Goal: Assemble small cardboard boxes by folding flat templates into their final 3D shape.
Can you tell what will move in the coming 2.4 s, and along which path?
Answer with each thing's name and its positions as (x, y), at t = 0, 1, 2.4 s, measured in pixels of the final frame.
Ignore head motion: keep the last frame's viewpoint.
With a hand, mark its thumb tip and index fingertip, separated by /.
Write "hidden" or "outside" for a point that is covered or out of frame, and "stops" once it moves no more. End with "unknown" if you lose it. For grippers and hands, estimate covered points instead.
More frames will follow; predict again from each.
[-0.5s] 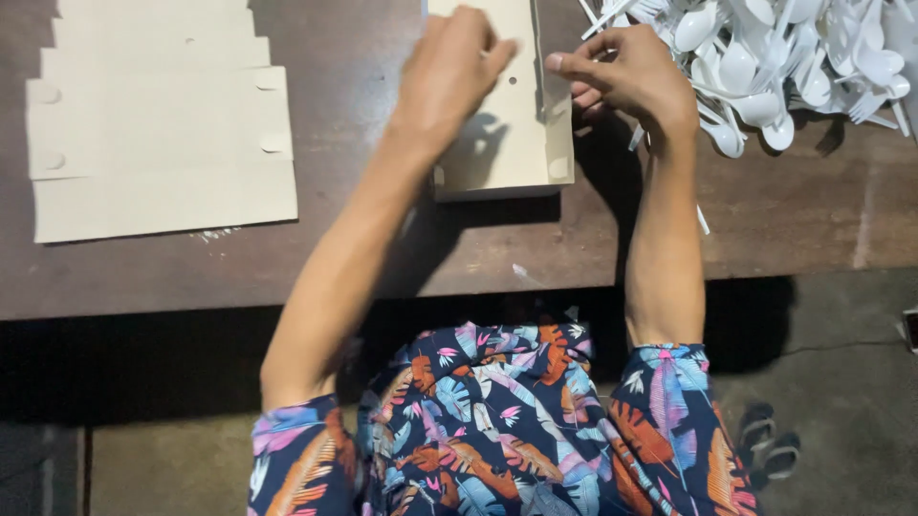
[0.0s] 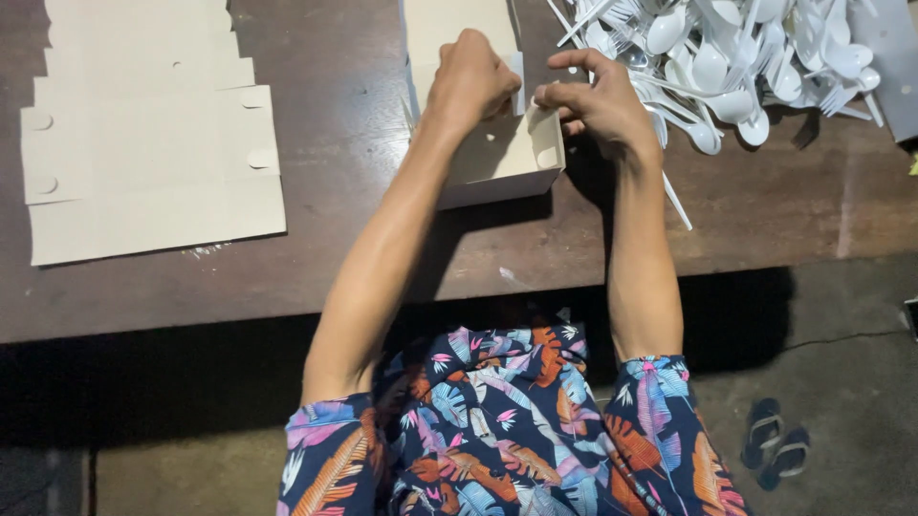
partly folded cardboard box: (480, 100) (454, 76) (454, 77)
left hand: (501, 84)/(503, 94) (507, 114)/(497, 72) (381, 66)/(371, 89)
right hand: (539, 96)/(551, 67) (520, 73)/(536, 70) (439, 48)/(443, 44)

